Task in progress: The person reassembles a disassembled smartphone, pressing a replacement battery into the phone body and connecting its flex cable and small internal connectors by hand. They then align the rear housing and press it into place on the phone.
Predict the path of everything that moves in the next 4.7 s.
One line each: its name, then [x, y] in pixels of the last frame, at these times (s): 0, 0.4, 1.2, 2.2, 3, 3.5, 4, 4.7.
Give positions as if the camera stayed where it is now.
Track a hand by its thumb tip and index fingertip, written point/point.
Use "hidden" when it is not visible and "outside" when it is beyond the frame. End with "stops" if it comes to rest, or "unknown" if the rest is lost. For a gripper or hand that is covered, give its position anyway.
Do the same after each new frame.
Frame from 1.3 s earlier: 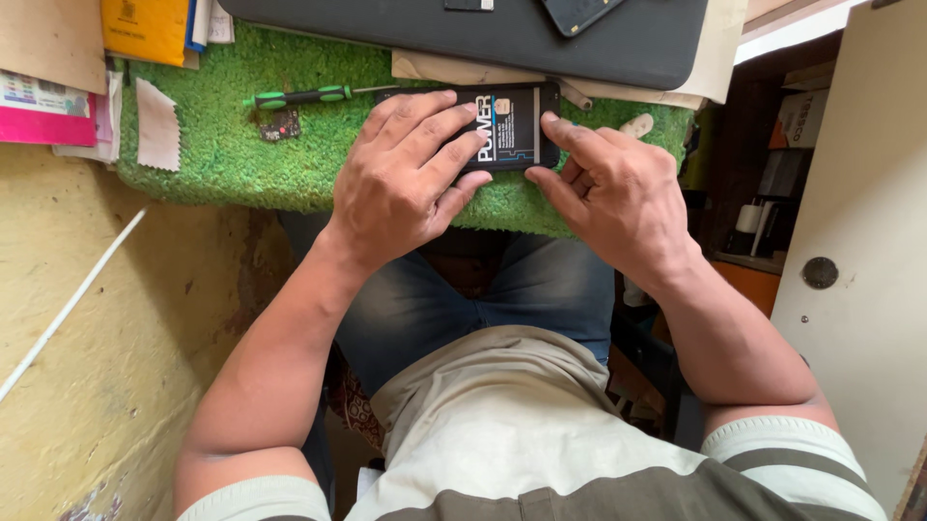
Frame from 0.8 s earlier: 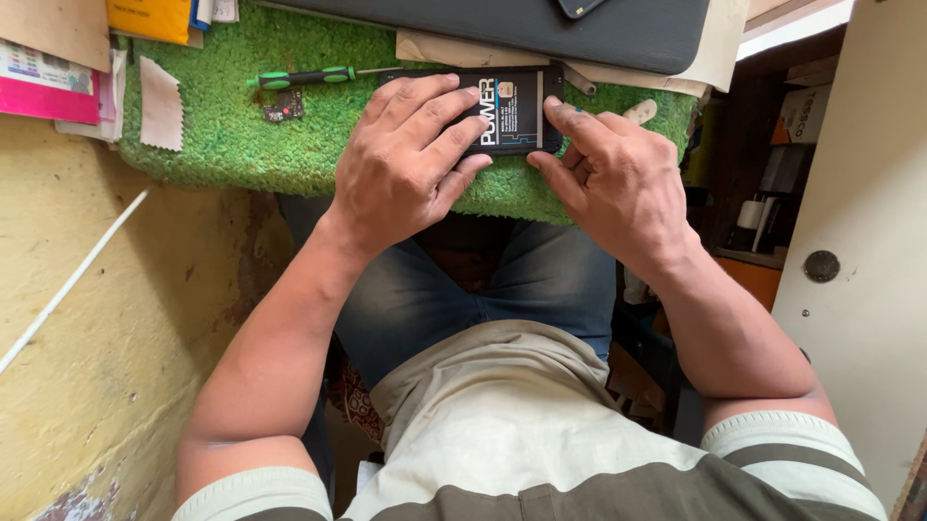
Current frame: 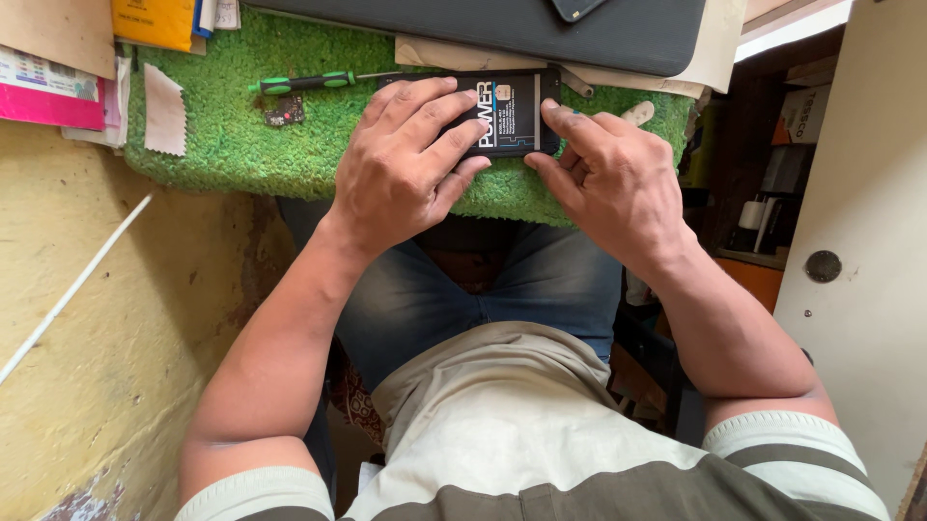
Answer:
black smartphone with POWER battery exposed: [469, 113] [463, 112] [459, 119] [460, 120] [475, 138] stops
red precision screwdriver with white cap: hidden hidden hidden [540, 287] outside outside outside [565, 216]
left hand: [477, 161]/[475, 124] [517, 292]/[507, 289] [440, 142]/[437, 126] [528, 307]/[495, 312] [514, 201]/[499, 118] [520, 198]/[502, 119] [521, 199]/[501, 115] [437, 180]/[426, 91]
right hand: [533, 162]/[545, 106] [529, 163]/[544, 107] [511, 168]/[534, 108] [562, 302]/[546, 266] outside outside outside [528, 201]/[546, 149]

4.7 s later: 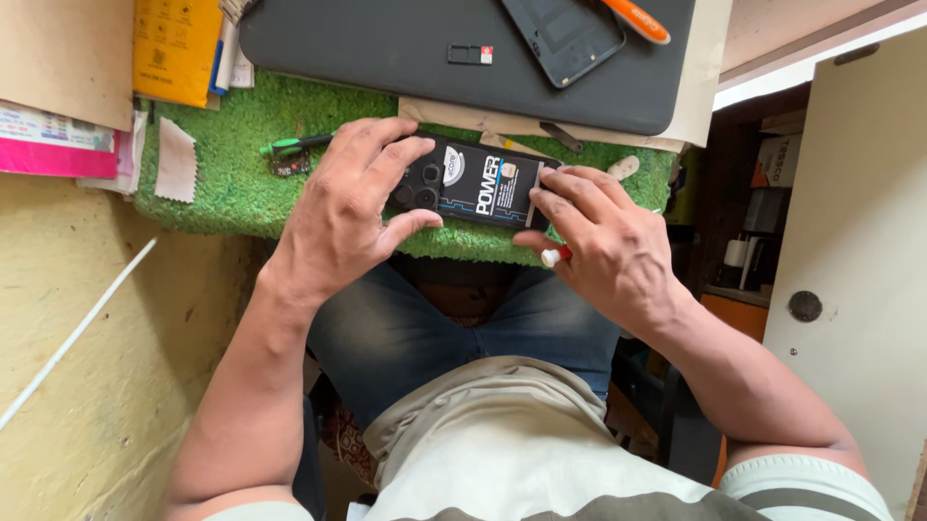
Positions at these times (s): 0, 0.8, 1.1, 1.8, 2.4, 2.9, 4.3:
black smartphone with POWER battery exposed: [475, 182] [473, 185] [474, 187] [482, 197] stops
red precision screwdriver with white cap: [558, 256] [539, 226] [549, 225] [547, 241] [544, 247] [561, 252] [555, 244]
left hand: [435, 222]/[426, 140] [481, 235]/[478, 140] [476, 243]/[467, 135] [481, 248]/[454, 170] [481, 247]/[475, 166] [479, 248]/[485, 165] [477, 252]/[504, 159]
right hand: [522, 242]/[539, 194] [499, 247]/[512, 156] [506, 249]/[536, 150] [503, 251]/[499, 183] [497, 246]/[494, 177] [502, 252]/[540, 172] [505, 244]/[542, 163]

